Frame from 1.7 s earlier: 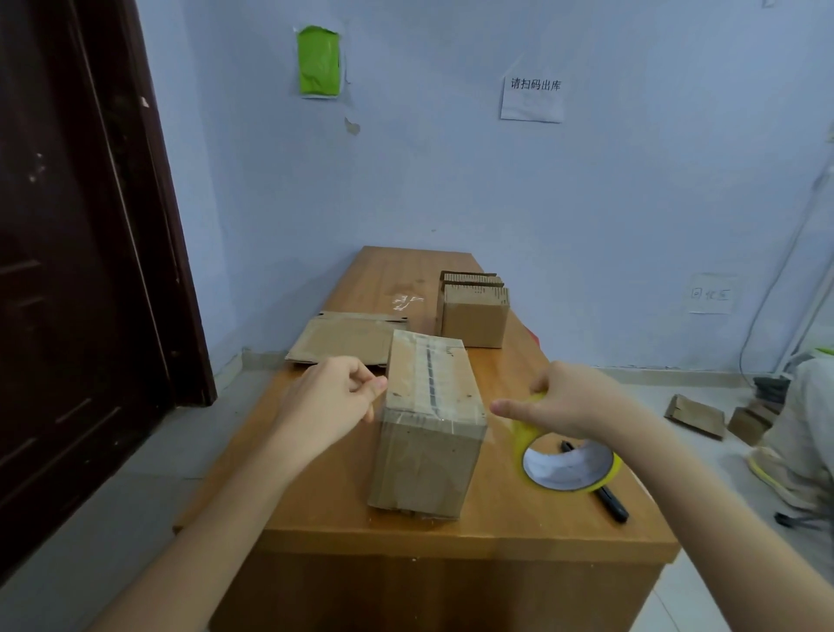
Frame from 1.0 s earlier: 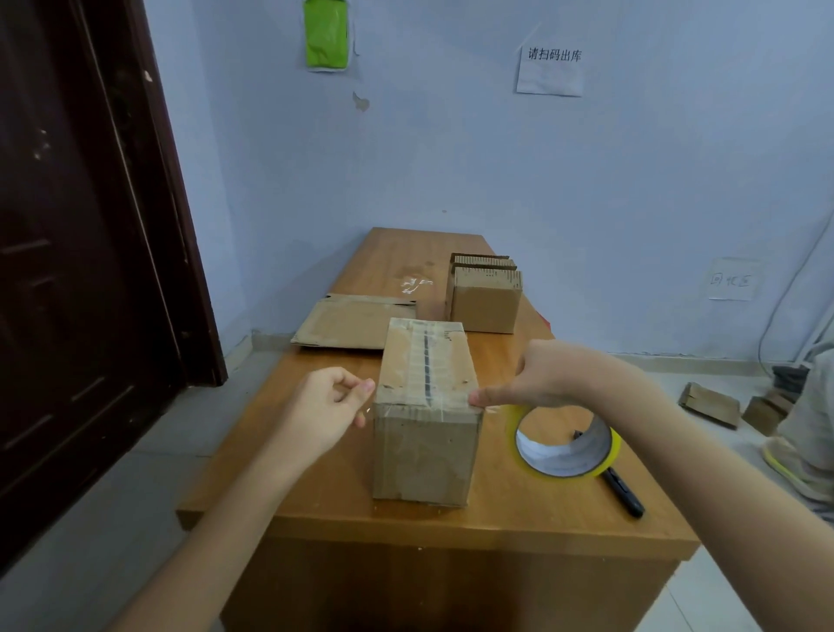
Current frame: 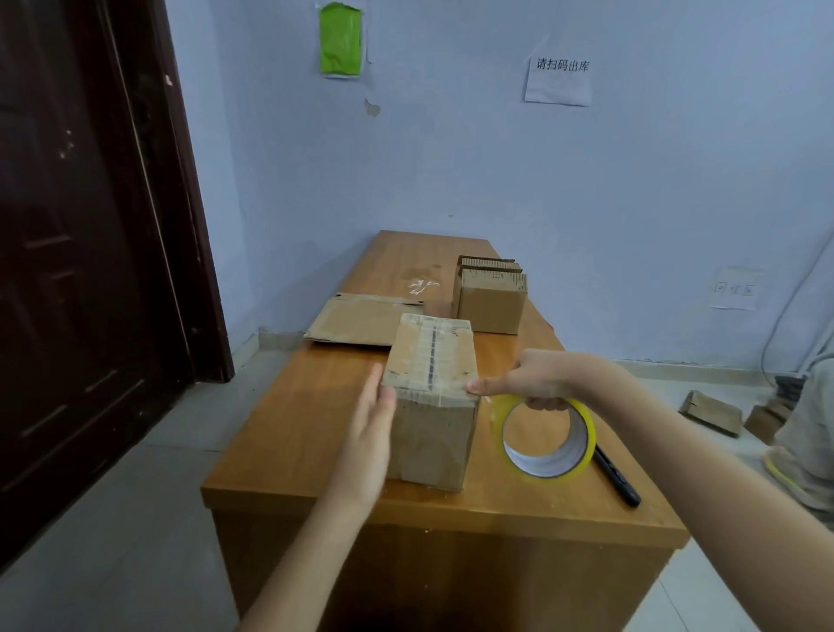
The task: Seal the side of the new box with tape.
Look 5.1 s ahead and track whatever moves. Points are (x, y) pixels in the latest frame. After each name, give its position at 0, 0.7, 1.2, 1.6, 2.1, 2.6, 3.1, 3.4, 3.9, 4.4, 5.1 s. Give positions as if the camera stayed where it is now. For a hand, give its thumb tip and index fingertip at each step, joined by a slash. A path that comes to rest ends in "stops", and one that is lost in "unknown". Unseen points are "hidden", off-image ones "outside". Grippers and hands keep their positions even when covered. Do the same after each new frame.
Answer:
yellow tape roll: (545, 435) (546, 430) (549, 398) (545, 434) (532, 433) (516, 433) (541, 418) (565, 454) (547, 449) (551, 443) (551, 443)
left hand: (393, 381)/(380, 350) (449, 418)/(449, 369) (431, 424)/(440, 383) (455, 392)/(466, 343) (447, 450)/(472, 398) (429, 466)/(467, 400) (443, 453)/(470, 399) (443, 463)/(472, 401) (459, 428)/(473, 377) (477, 392)/(495, 345) (480, 384)/(494, 343)
right hand: (460, 386)/(515, 402) (467, 380)/(531, 394) (491, 358)/(536, 365) (488, 396)/(537, 403) (477, 392)/(520, 407) (525, 435)/(521, 419) (556, 389)/(549, 411) (550, 425)/(568, 437) (513, 419)/(508, 392) (467, 432)/(467, 380) (456, 438)/(466, 381)

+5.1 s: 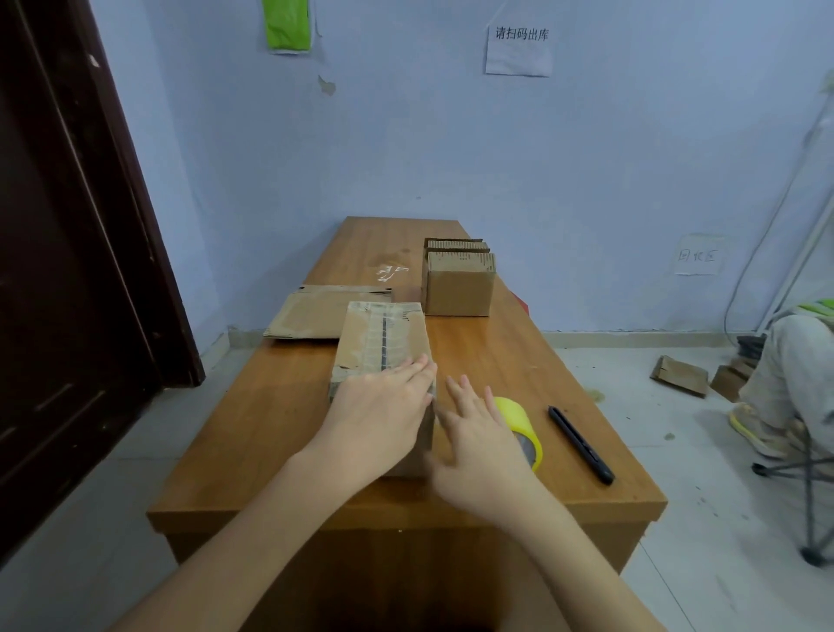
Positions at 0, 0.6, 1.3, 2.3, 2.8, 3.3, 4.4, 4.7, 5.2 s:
yellow tape roll: (511, 435) (511, 435) (511, 435) (511, 435) (511, 435) (511, 435) (502, 451) (505, 460) (517, 522)
black utility knife: (580, 444) (576, 439) (486, 415) (455, 470) (542, 437) (582, 414) hidden hidden (559, 456)
left hand: (441, 375)/(455, 331) (439, 377)/(454, 338) (430, 379)/(447, 343) (425, 374)/(446, 347) (422, 376)/(442, 351) (422, 375)/(443, 349) (427, 374)/(445, 341) (429, 374)/(458, 345) (430, 371)/(456, 353)
right hand: (421, 434)/(429, 372) (576, 426)/(580, 435) (487, 412)/(463, 404) (455, 455)/(436, 477) (568, 433)/(519, 433) (575, 419)/(577, 404) (432, 403)/(441, 421) (448, 402)/(460, 423) (458, 443)/(470, 461)

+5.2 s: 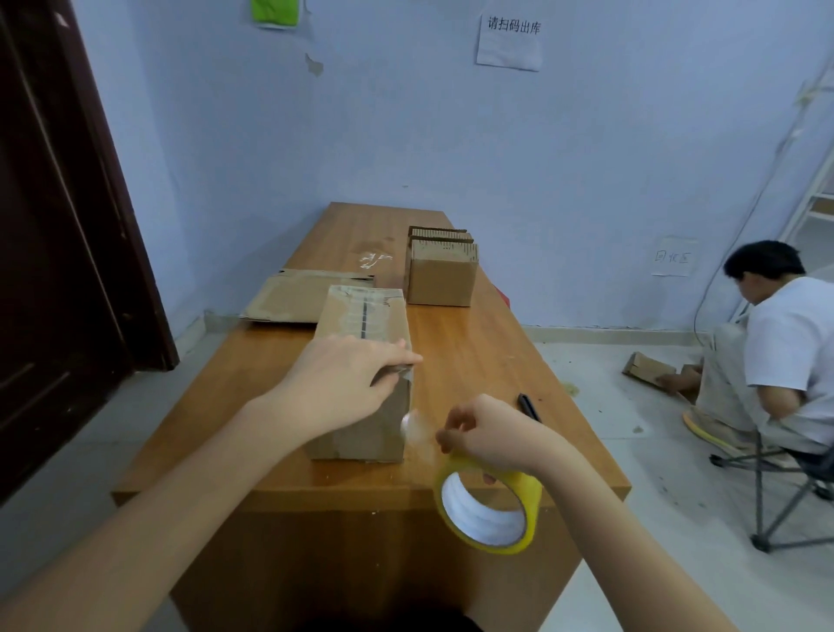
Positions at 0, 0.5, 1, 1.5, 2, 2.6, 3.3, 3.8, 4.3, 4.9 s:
cardboard box with red and yellow sticker: (361, 375) (361, 374) (359, 376) (347, 374) (356, 373) (354, 371) (353, 372) (355, 368) (355, 370) (343, 374)
yellow tape roll: (487, 503) (499, 459) (507, 430) (499, 428) stops
left hand: (408, 356)/(435, 338) (406, 370)/(429, 323) (399, 375)/(413, 344) (292, 368)/(328, 315) (313, 378)/(330, 345) (318, 369)/(331, 347) (331, 370)/(329, 357) (347, 365)/(325, 349) (316, 355)/(325, 351) (329, 365)/(336, 353)
right hand: (434, 428)/(444, 445) (475, 367)/(481, 381) (478, 455)/(448, 409) (436, 356)/(407, 317) (399, 387)/(390, 359) (399, 369)/(392, 360) (368, 363)/(396, 364) (353, 363)/(388, 353) (411, 369)/(399, 345) (415, 352)/(401, 337)

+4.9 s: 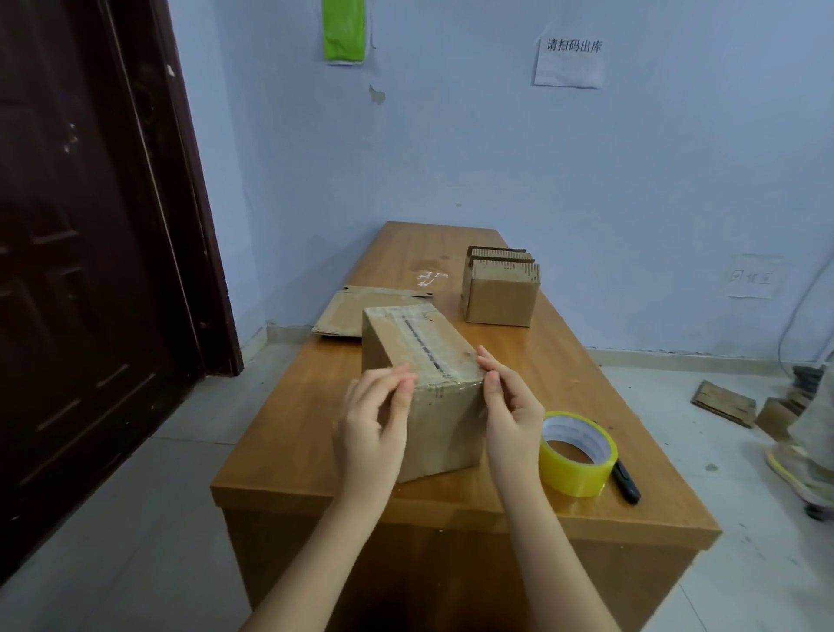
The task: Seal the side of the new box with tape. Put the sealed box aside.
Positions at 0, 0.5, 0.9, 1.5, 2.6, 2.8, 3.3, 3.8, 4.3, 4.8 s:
cardboard box with red and yellow sticker: (422, 391) (392, 405) (392, 400) (395, 373) (415, 317) (407, 249) (409, 234) (407, 247) (402, 262) (401, 284)
left hand: (411, 382)/(415, 371) (420, 328)/(435, 328) (319, 315)/(309, 351) (327, 300)/(324, 331) (385, 257)/(364, 264) (377, 201)/(361, 210) (384, 237)/(365, 230) (387, 254)/(372, 243) (387, 280)/(361, 261) (379, 307)/(350, 285)
right hand: (488, 373)/(476, 358) (489, 332)/(493, 351) (488, 336)/(503, 358) (483, 323)/(477, 354) (437, 267)/(454, 275) (429, 207)/(450, 220) (439, 248)/(456, 233) (431, 263)/(449, 245) (416, 279)/(445, 263) (422, 304)/(455, 288)

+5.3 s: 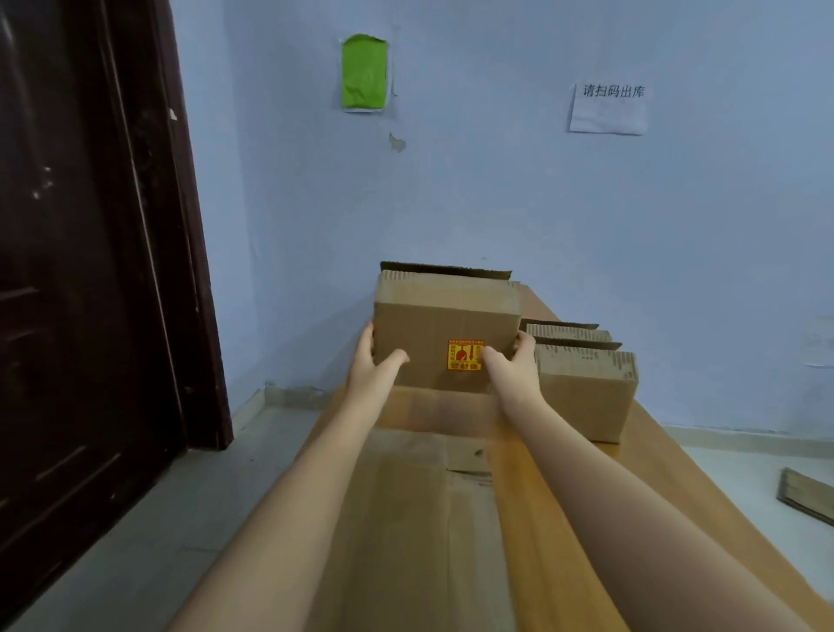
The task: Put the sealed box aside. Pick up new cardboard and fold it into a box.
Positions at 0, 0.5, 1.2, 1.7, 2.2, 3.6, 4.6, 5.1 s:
cardboard box with red and yellow sticker: (447, 328) (451, 358) (516, 387) stops
plain foldable cardboard box with notched flaps: (397, 528) (397, 528) (392, 527) (456, 573) (449, 620) (476, 519) (503, 508) (492, 551)
left hand: (406, 351)/(380, 320) (411, 378)/(393, 343) (314, 495)/(293, 494) outside/(343, 620) outside (399, 494)/(295, 460) (485, 576)/(397, 445) outside/(405, 477)
right hand: (483, 350)/(515, 330) (481, 376)/(505, 360) (480, 517)/(506, 503) outside/(591, 583) outside/(569, 629) (618, 571)/(671, 528) (650, 580)/(727, 548) (789, 576)/(725, 593)

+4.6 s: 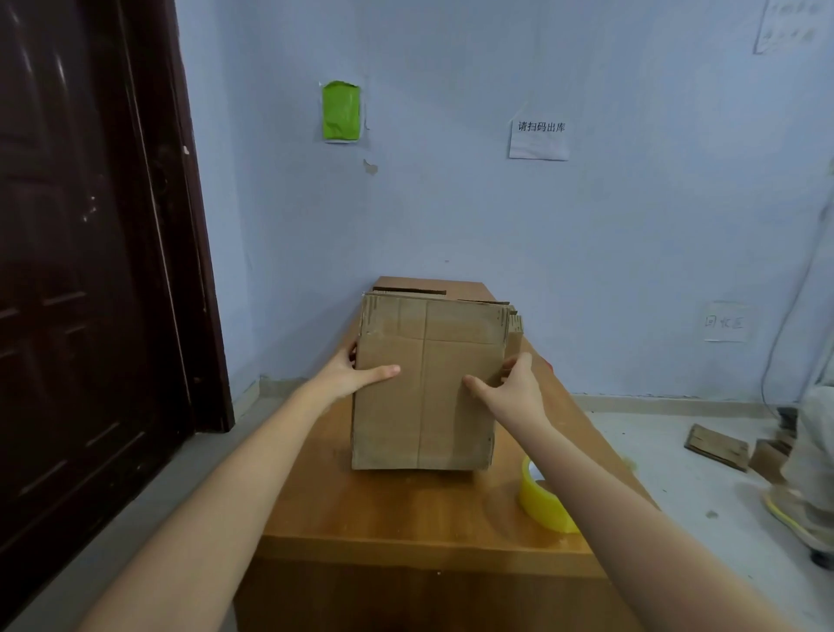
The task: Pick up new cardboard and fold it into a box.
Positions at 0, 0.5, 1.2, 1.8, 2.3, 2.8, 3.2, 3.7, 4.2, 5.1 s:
plain foldable cardboard box with notched flaps: (427, 383) (419, 396) (419, 399) (419, 402) (420, 401) (420, 401) (421, 401) (421, 404) (420, 406) (421, 411)
left hand: (402, 367)/(372, 342) (396, 361)/(375, 348) (371, 314)/(367, 326) (375, 351)/(392, 357) (376, 388)/(379, 348) (373, 386)/(382, 347) (375, 376)/(381, 344) (370, 340)/(379, 353) (365, 354)/(350, 310) (384, 336)/(365, 341)
right hand: (465, 373)/(500, 365) (504, 360)/(491, 375) (483, 325)/(475, 328) (473, 342)/(470, 336) (477, 377)/(490, 335) (475, 382)/(480, 337) (481, 376)/(470, 348) (485, 353)/(475, 358) (481, 363)/(505, 311) (428, 335)/(473, 347)

